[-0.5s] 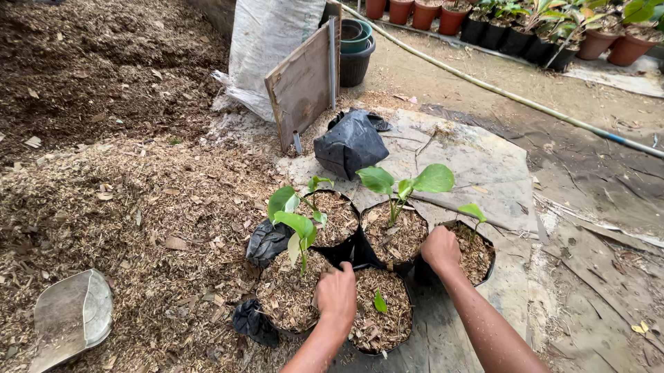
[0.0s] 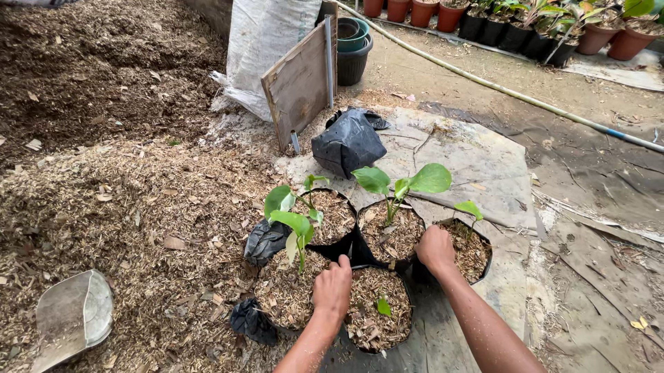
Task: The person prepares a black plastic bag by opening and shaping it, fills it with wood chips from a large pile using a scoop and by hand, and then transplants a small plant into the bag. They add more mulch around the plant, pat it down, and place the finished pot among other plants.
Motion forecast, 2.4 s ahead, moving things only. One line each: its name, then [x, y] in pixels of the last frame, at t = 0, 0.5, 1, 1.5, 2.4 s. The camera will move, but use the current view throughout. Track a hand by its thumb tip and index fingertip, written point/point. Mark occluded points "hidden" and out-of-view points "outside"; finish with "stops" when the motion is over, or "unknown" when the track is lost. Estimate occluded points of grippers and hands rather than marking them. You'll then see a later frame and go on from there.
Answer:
black bag with broad-leaved plant: [391, 233] [391, 233] [391, 233] [390, 234] [406, 232]
black bag with single-leaf seedling: [462, 252] [462, 252] [462, 252] [462, 252] [484, 260]
left hand: [332, 278]/[337, 262] [326, 266]/[328, 242] [329, 265]/[327, 239] [330, 260]/[329, 263] [335, 264]/[337, 267]
right hand: [423, 245]/[428, 243] [424, 245]/[428, 244] [424, 245]/[429, 245] [425, 247]/[429, 246] [443, 244]/[445, 239]

